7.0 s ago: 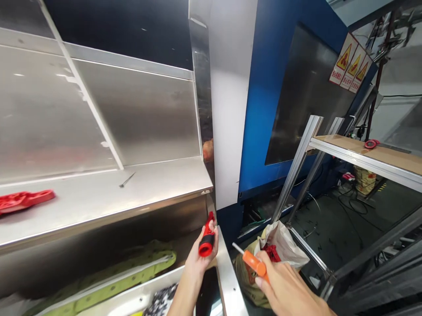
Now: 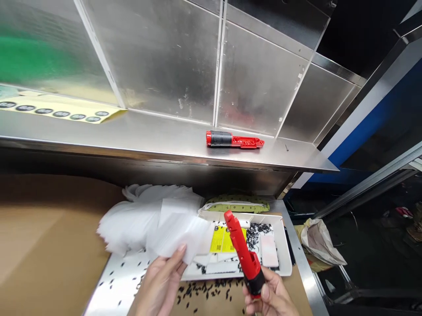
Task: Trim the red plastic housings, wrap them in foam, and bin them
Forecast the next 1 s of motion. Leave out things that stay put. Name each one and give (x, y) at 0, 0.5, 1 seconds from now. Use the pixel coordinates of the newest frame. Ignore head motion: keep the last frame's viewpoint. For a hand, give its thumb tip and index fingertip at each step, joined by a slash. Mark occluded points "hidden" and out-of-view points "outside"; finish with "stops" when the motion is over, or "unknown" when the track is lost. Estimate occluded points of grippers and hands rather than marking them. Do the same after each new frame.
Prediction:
red plastic housing with black grip: (245, 255) (245, 262) (244, 271)
white foam sleeve: (181, 235) (191, 240) (219, 244)
left hand: (186, 246)/(188, 242) (216, 243)/(210, 236) (230, 266)/(229, 252)

